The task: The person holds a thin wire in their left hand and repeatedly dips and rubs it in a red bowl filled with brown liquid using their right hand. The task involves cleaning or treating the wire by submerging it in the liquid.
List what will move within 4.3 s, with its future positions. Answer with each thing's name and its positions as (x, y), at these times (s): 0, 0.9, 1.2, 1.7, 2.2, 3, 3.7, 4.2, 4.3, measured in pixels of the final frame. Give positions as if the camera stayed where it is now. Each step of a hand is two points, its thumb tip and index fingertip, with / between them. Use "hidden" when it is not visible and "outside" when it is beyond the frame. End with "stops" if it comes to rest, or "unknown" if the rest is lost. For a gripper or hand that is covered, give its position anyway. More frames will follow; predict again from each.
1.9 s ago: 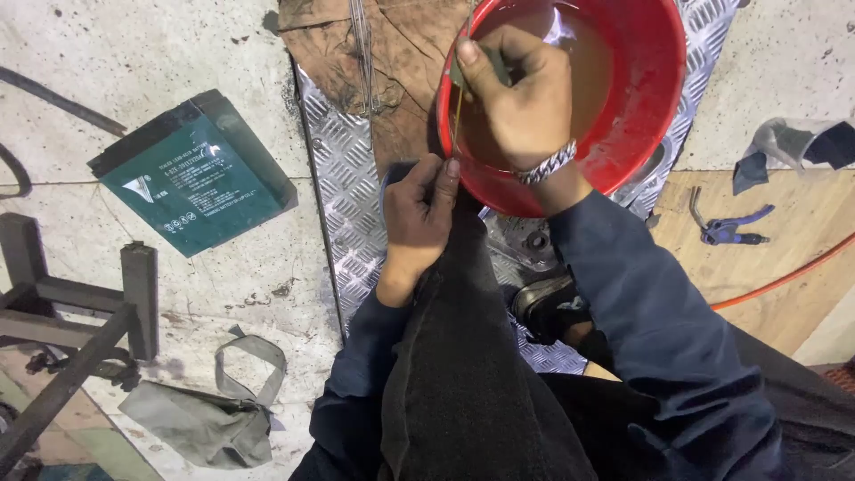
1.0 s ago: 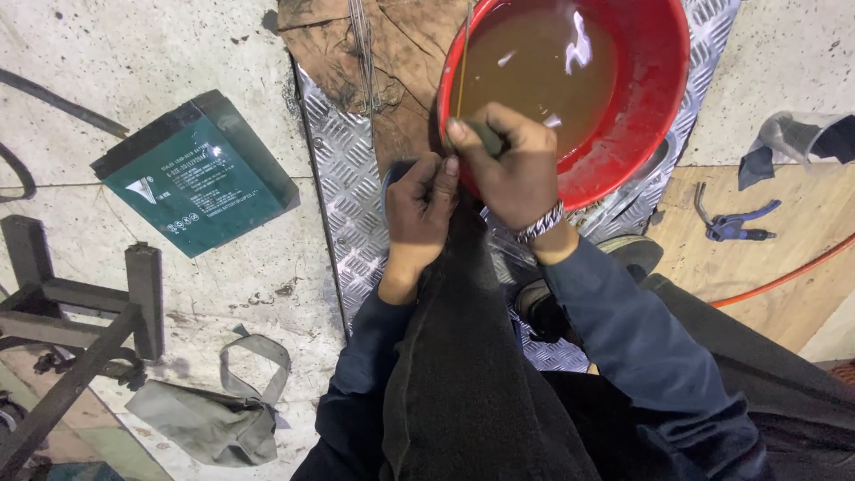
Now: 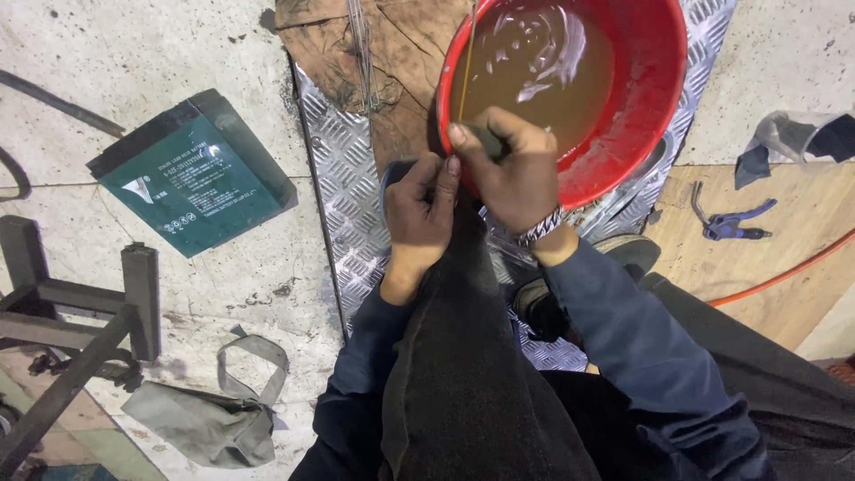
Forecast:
thin metal wire: (466, 76) (459, 92) (463, 78) (463, 78) (464, 78) (462, 90) (464, 77) stops
folded gray-green sandpaper: (486, 140) (492, 76) (488, 118) (485, 137) (484, 141) (498, 58) (485, 135) (490, 113) (484, 138)
right hand: (452, 127)/(481, 158) (460, 55)/(493, 99) (455, 97)/(477, 136) (436, 123)/(452, 150) (449, 130)/(468, 157) (468, 38)/(481, 71) (447, 119)/(466, 149) (452, 94)/(480, 133) (449, 118)/(480, 153)

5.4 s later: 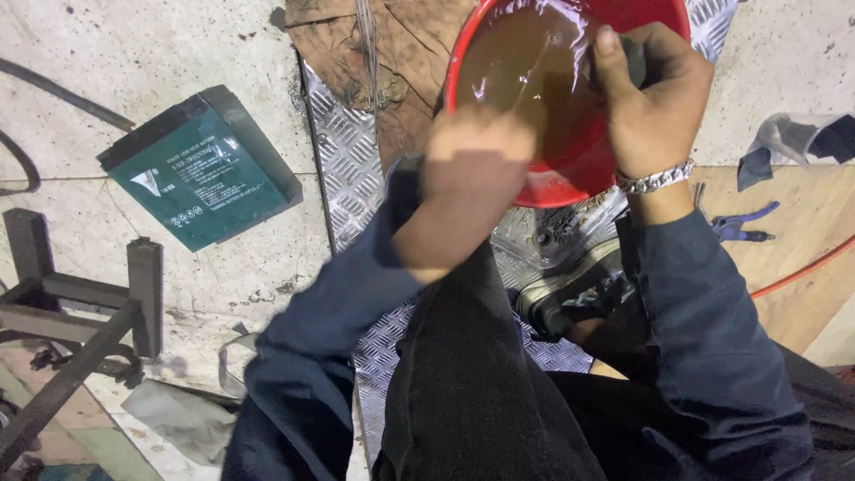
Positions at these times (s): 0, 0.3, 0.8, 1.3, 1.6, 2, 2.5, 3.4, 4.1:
thin metal wire: (530, 69) (517, 74) (487, 84) (456, 70) (474, 72) (470, 74) (470, 68) (468, 68) (463, 81)
folded gray-green sandpaper: (629, 60) (561, 90) (567, 97) (506, 108) (477, 113) (480, 116) (479, 120) (484, 110) (494, 47)
left hand: (499, 146)/(510, 142) (509, 113)/(507, 132) (434, 136)/(433, 155) (446, 140)/(437, 171) (456, 149)/(449, 173) (456, 150)/(451, 165) (454, 149)/(449, 167) (452, 148)/(447, 169) (453, 147)/(447, 174)
right hand: (599, 30)/(615, 76) (545, 99)/(551, 87) (541, 90)/(573, 118) (493, 107)/(498, 101) (459, 108)/(470, 111) (457, 112)/(471, 121) (454, 115)/(474, 135) (457, 95)/(468, 121) (470, 20)/(497, 73)

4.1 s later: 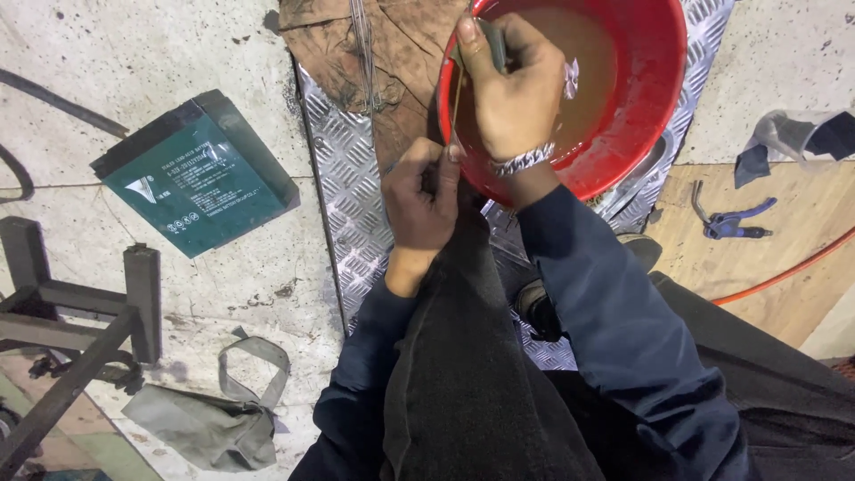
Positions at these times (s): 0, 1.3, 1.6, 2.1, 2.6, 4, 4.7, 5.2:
thin metal wire: (460, 83) (479, 80) (477, 82) (476, 83) (475, 76) stops
folded gray-green sandpaper: (490, 47) (505, 69) (503, 70) (493, 90) (497, 111) (499, 100) (503, 82) (496, 125)
left hand: (451, 150)/(445, 177) (468, 164)/(449, 158) (475, 158)/(456, 156) (478, 173)/(456, 157) (473, 152)/(461, 158) (470, 151)/(457, 159) stops
right hand: (466, 20)/(493, 74) (475, 56)/(489, 87) (473, 55)/(486, 85) (468, 75)/(471, 94) (466, 102)/(485, 127) (463, 85)/(513, 125) (463, 60)/(487, 109) (460, 114)/(499, 145)

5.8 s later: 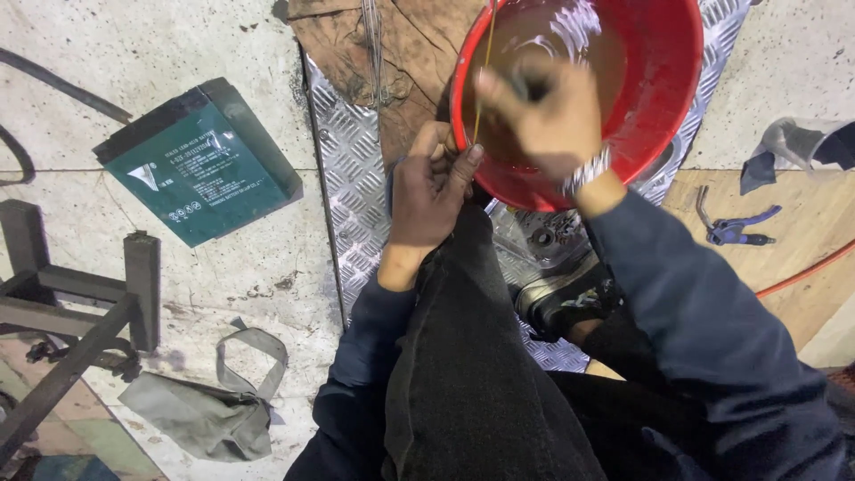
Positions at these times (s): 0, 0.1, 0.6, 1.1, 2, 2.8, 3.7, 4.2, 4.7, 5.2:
folded gray-green sandpaper: (517, 87) (514, 30) (515, 46) (512, 85) (515, 79) (520, 22) (518, 49) (518, 48) (519, 58) (518, 70)
right hand: (476, 70)/(514, 117) (482, 15)/(502, 56) (477, 30)/(510, 81) (473, 69)/(516, 111) (471, 62)/(522, 106) outside/(506, 55) (483, 31)/(495, 69) (479, 29)/(497, 71) (479, 40)/(503, 83) (479, 51)/(521, 99)

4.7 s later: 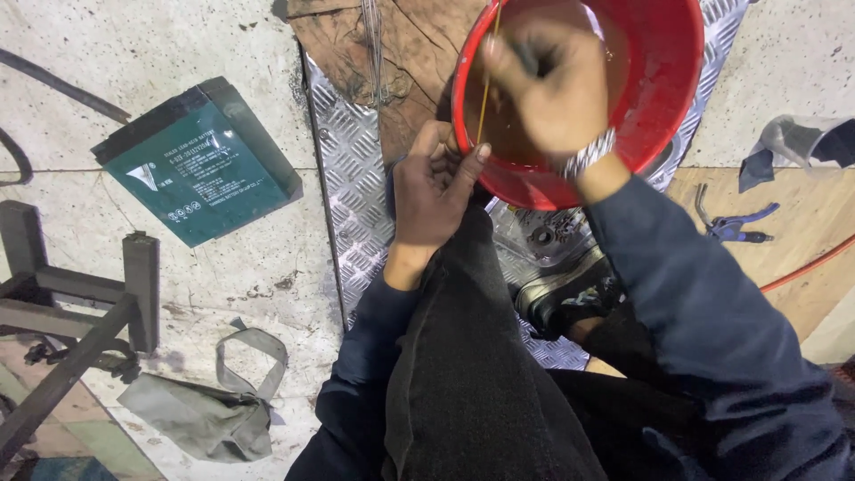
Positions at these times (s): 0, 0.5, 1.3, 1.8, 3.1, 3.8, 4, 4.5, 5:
folded gray-green sandpaper: (522, 57) (521, 69) (528, 35) (522, 39) (523, 87) (524, 73) (516, 104) (518, 100) (522, 90)
right hand: (482, 39)/(506, 82) (482, 50)/(524, 98) (485, 14)/(510, 68) (484, 23)/(505, 67) (478, 73)/(499, 110) (483, 55)/(542, 98) (479, 91)/(519, 134) (480, 90)/(528, 131) (483, 74)/(531, 118)

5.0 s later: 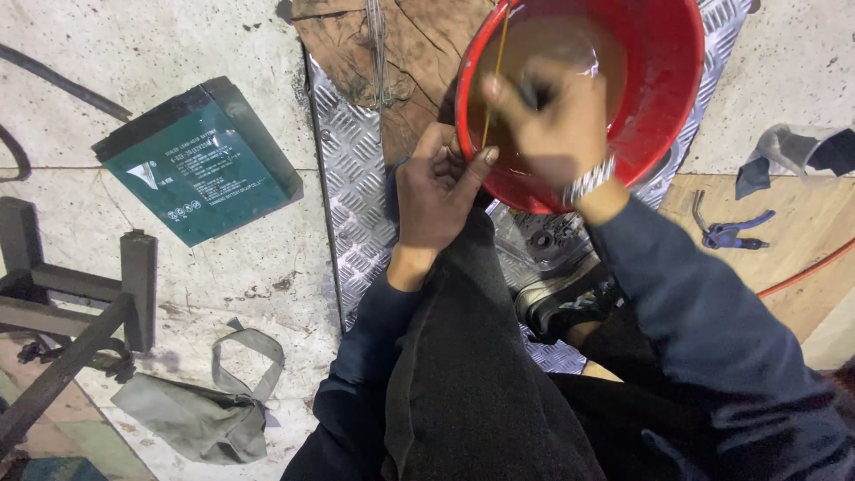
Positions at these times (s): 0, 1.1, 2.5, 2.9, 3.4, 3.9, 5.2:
thin metal wire: (497, 73) (494, 79) (495, 78) (493, 77) (500, 74) (508, 87) hidden
folded gray-green sandpaper: (525, 91) (530, 44) (527, 36) (530, 15) (527, 74) (563, 54) (651, 69)
left hand: (492, 151)/(471, 159) (492, 152)/(469, 162) (492, 152)/(472, 156) (491, 150)/(464, 164) (496, 153)/(467, 163) (475, 148)/(463, 148) (527, 110)/(530, 91)
right hand: (487, 75)/(533, 119) (488, 27)/(516, 68) (489, 19)/(511, 64) outside/(554, 41) (487, 60)/(504, 94) (522, 55)/(581, 75) (644, 88)/(638, 67)

